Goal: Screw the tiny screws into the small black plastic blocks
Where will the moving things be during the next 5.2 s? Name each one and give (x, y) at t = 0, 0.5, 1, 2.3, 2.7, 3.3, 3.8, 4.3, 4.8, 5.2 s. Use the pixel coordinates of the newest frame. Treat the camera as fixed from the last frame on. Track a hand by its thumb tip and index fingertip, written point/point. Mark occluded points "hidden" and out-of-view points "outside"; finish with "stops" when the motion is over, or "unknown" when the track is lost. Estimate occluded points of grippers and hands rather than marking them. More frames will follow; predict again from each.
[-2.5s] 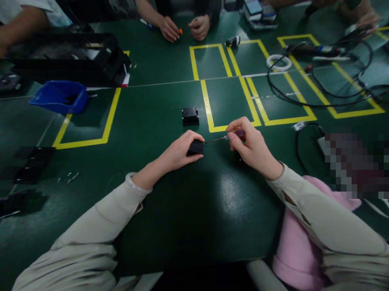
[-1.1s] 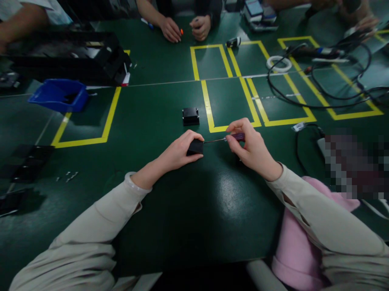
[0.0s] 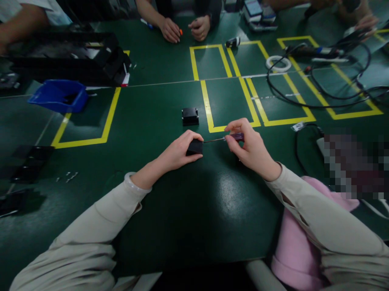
right hand: (226, 138)/(226, 134) (224, 140)/(225, 140) (225, 139)/(225, 137) (225, 140)/(227, 137) (225, 140)/(227, 138) (225, 140)/(225, 139) (226, 140)/(223, 137) (224, 140)/(224, 142) stops

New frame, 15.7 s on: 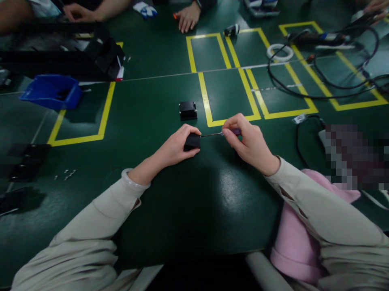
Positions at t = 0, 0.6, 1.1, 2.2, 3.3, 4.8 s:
right hand: (223, 132)/(224, 132) (223, 132)/(224, 132) (224, 131)/(224, 131) (223, 132)/(224, 131) (222, 123)/(227, 120) (225, 117)/(229, 124)

